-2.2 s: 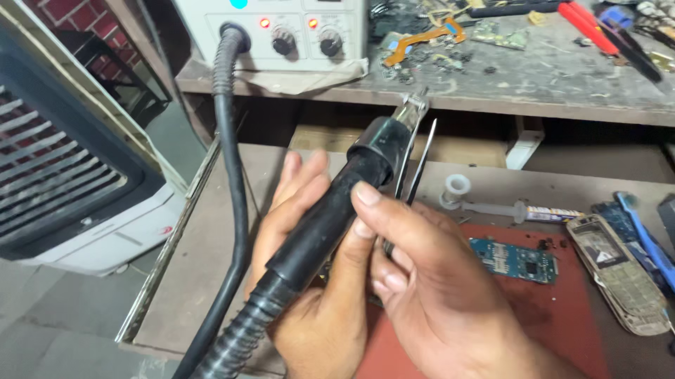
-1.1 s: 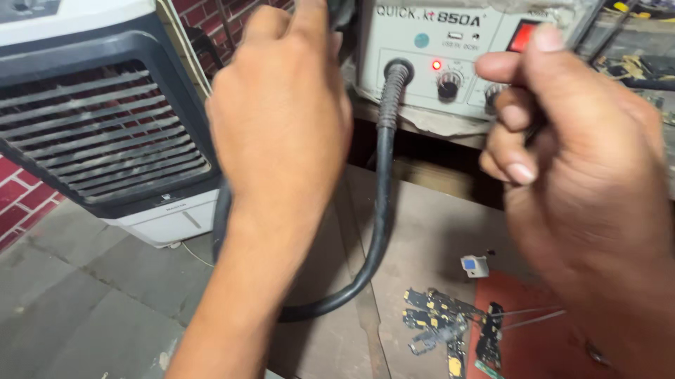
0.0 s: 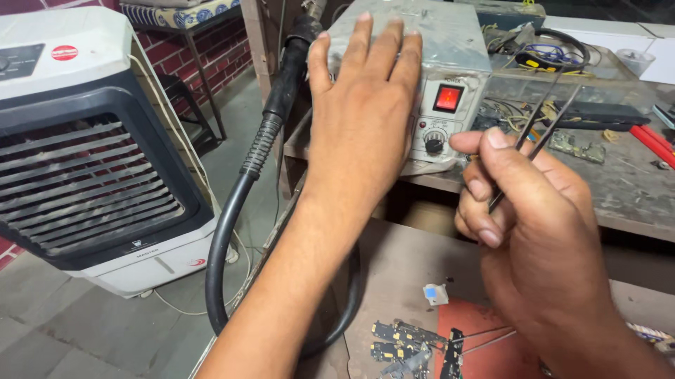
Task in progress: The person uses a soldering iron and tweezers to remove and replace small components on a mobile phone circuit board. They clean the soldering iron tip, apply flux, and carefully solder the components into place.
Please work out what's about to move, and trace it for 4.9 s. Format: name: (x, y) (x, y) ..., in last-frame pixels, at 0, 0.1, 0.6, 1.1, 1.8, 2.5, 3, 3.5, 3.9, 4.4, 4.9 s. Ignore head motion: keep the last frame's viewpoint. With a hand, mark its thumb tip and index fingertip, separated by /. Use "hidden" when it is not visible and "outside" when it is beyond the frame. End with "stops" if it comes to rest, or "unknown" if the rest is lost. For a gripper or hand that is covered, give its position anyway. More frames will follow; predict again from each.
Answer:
black metal tweezers: (533, 139) (564, 141) (560, 167) outside outside outside outside outside outside outside outside
left hand: (394, 93)/(405, 30) (416, 91)/(415, 39) (429, 96)/(410, 50) (461, 146)/(456, 131) outside outside outside outside outside outside outside
right hand: (498, 140)/(454, 147) (530, 139)/(489, 144) (562, 177)/(523, 169) outside outside outside outside outside outside outside outside

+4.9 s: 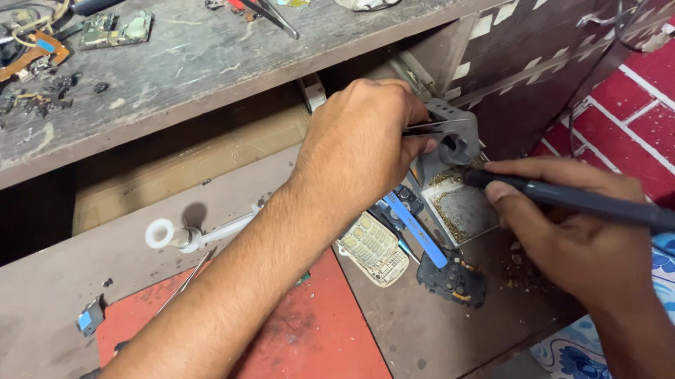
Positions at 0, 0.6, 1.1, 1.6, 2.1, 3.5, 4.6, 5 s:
black metal tweezers: (420, 128) (422, 126) (423, 127) (418, 129) (416, 129) (405, 130) (403, 131) (376, 113)
dark blue soldering iron: (575, 199) (564, 216) (579, 225) (557, 234) (556, 218) (560, 222) (560, 220) (606, 231)
left hand: (431, 147)/(420, 121) (432, 146)/(425, 120) (427, 146)/(421, 122) (425, 148)/(419, 124) (427, 148)/(419, 123) (428, 148)/(425, 122) (426, 150)/(417, 129) (403, 129)/(401, 106)
right hand: (494, 187)/(495, 163) (484, 200)/(487, 178) (509, 206)/(513, 185) (477, 196)/(482, 166) (477, 202)/(479, 176) (478, 197)/(477, 181) (479, 191)/(480, 169) (549, 206)/(533, 193)

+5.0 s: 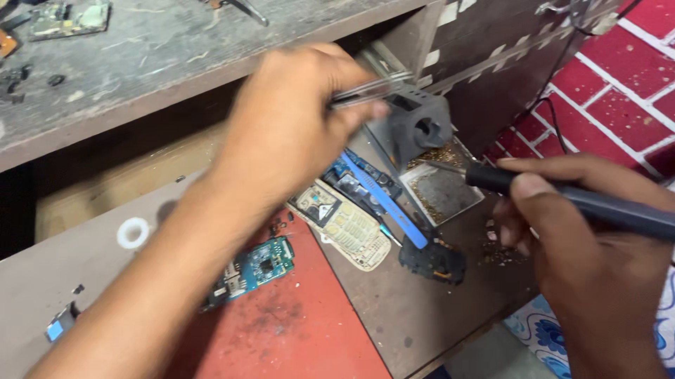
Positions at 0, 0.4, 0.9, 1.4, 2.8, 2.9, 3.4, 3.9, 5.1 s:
black metal tweezers: (353, 96) (115, 191) (114, 213) (196, 229) (215, 234) (216, 233) (159, 209) (113, 222) (204, 216)
dark blue soldering iron: (580, 200) (481, 186) (413, 171) (413, 175) (404, 186) (404, 185) (410, 184) (410, 183) (427, 215)
white solder wire spool: (137, 234) (137, 234) (124, 224) (201, 237) (227, 240) (228, 238) (180, 212) (139, 229) (137, 229)
left hand: (382, 111)/(378, 87) (176, 216)/(150, 180) (156, 225)/(142, 198) (233, 241)/(228, 190) (248, 240)/(241, 195) (247, 241)/(240, 196) (198, 221)/(183, 183) (166, 244)/(115, 199) (202, 235)/(189, 196)
right hand: (527, 180)/(511, 169) (432, 177)/(402, 162) (385, 175)/(363, 167) (385, 173)/(383, 189) (376, 189)/(376, 199) (375, 189)/(376, 201) (383, 187)/(378, 192) (382, 184)/(375, 190) (381, 223)/(377, 198)

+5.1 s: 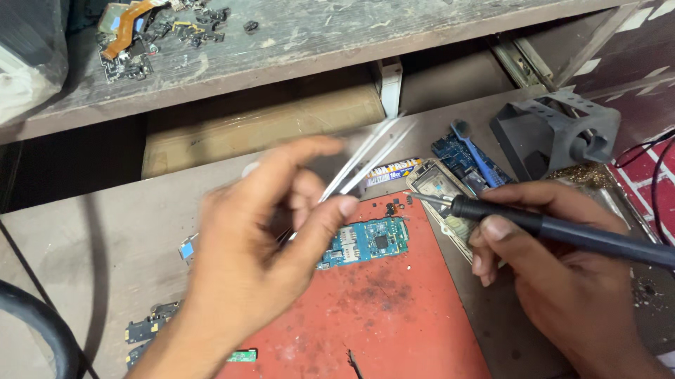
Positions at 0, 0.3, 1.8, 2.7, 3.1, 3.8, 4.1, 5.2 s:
black metal tweezers: (343, 181) (244, 195) (331, 204) stops
dark blue soldering iron: (554, 228) (559, 228) (528, 269) (518, 302) (516, 297) (520, 273) stops
left hand: (336, 199)/(334, 159) (291, 193)/(287, 175) (357, 224)/(350, 214) (355, 225)/(348, 216) (355, 226)/(348, 217) (358, 226)/(345, 219) (355, 225)/(340, 226) (355, 227)/(342, 225)
right hand: (496, 227)/(492, 200) (507, 225)/(499, 197) (457, 269)/(452, 247) (453, 293)/(451, 260) (455, 294)/(442, 260) (454, 279)/(444, 251) stops

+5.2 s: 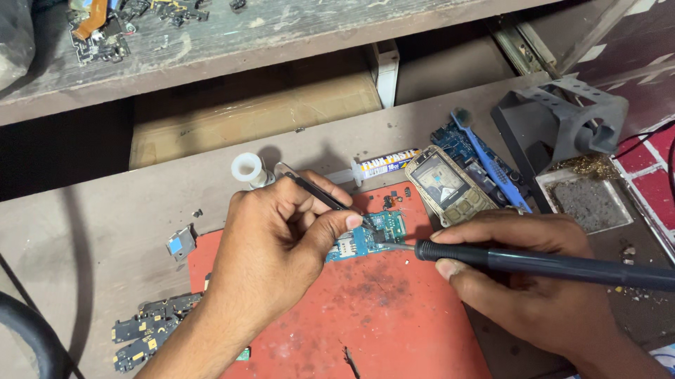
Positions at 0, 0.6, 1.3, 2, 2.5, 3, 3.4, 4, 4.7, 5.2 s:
right hand: (452, 269)/(443, 242) (453, 273)/(440, 244) (455, 275)/(440, 246) (452, 273)/(440, 246) (450, 273)/(439, 245) (449, 273)/(438, 247) (452, 275)/(440, 247) (448, 252)/(447, 224) (449, 255)/(443, 229) (440, 252)/(434, 224)

